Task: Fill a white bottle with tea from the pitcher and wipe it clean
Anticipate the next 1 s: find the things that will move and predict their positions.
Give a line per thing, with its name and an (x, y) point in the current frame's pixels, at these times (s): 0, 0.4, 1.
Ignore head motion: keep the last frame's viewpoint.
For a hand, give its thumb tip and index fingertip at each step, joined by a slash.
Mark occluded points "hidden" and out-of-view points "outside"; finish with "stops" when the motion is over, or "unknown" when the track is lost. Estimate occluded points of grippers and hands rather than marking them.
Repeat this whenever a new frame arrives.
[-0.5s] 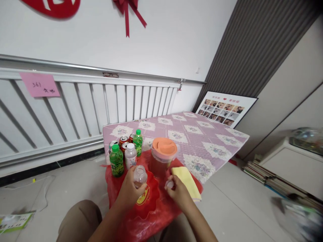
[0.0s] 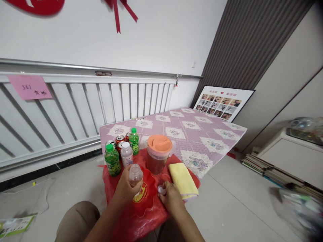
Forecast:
right hand: (162, 193)/(162, 191) (163, 194)/(161, 182) (166, 196)/(161, 186)

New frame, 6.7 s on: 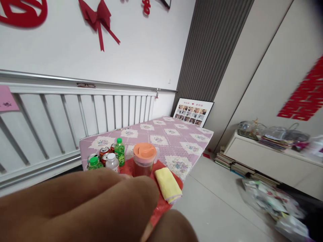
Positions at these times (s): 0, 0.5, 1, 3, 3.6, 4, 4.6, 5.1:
translucent white bottle: hidden (120, 191) (123, 185) hidden hidden hidden (126, 188) (123, 183)
pitcher with orange lid: (144, 160) (144, 160) (144, 160) (144, 160) (144, 160) (122, 138) (126, 130) (129, 144)

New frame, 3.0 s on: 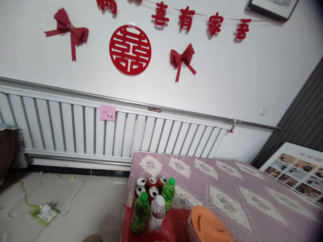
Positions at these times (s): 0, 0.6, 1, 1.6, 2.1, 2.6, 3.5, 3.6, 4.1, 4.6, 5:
pitcher with orange lid: (209, 229) (209, 229) outside (206, 238) outside outside outside outside stops

